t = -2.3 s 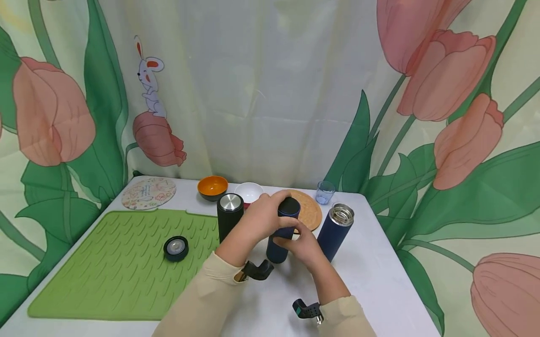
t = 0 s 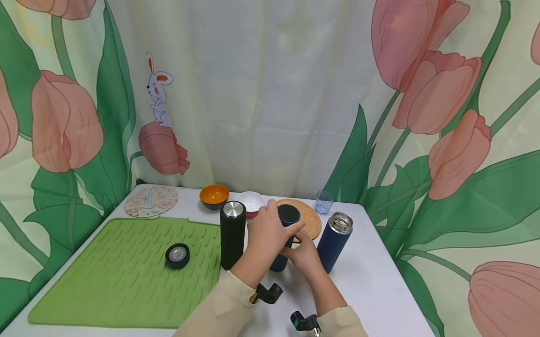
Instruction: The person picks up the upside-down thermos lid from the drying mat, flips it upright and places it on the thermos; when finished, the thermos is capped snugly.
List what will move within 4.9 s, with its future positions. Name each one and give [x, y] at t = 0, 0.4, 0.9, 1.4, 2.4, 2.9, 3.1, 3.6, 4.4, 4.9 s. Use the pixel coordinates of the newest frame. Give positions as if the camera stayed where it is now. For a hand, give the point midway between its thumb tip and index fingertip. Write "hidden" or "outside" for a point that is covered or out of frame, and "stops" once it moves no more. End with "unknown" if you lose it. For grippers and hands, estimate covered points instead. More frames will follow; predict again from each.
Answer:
navy thermos lid with steel top: [177, 256] [177, 256] [177, 256] [177, 256] [177, 256] [177, 256] [178, 255] [182, 253] [232, 268] [244, 274]
left hand: [293, 218] [293, 215] [293, 215] [294, 214] [222, 264] [175, 247] [176, 254] [182, 255] [235, 272] [247, 280]
right hand: [282, 238] [280, 237] [283, 238] [279, 238] [290, 285] [298, 301] [299, 299] [298, 296] [275, 278] [269, 281]

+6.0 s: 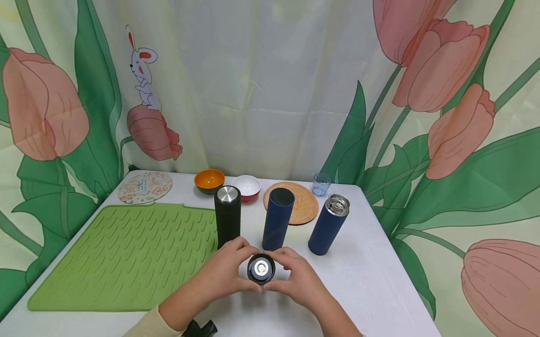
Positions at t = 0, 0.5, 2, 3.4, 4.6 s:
navy thermos lid with steel top: [261, 269] [269, 258] [259, 253] [266, 270] [344, 211]
left hand: [264, 276] [263, 268] [264, 256] [273, 274] [351, 212]
right hand: [264, 271] [274, 260] [278, 256] [341, 222] unknown

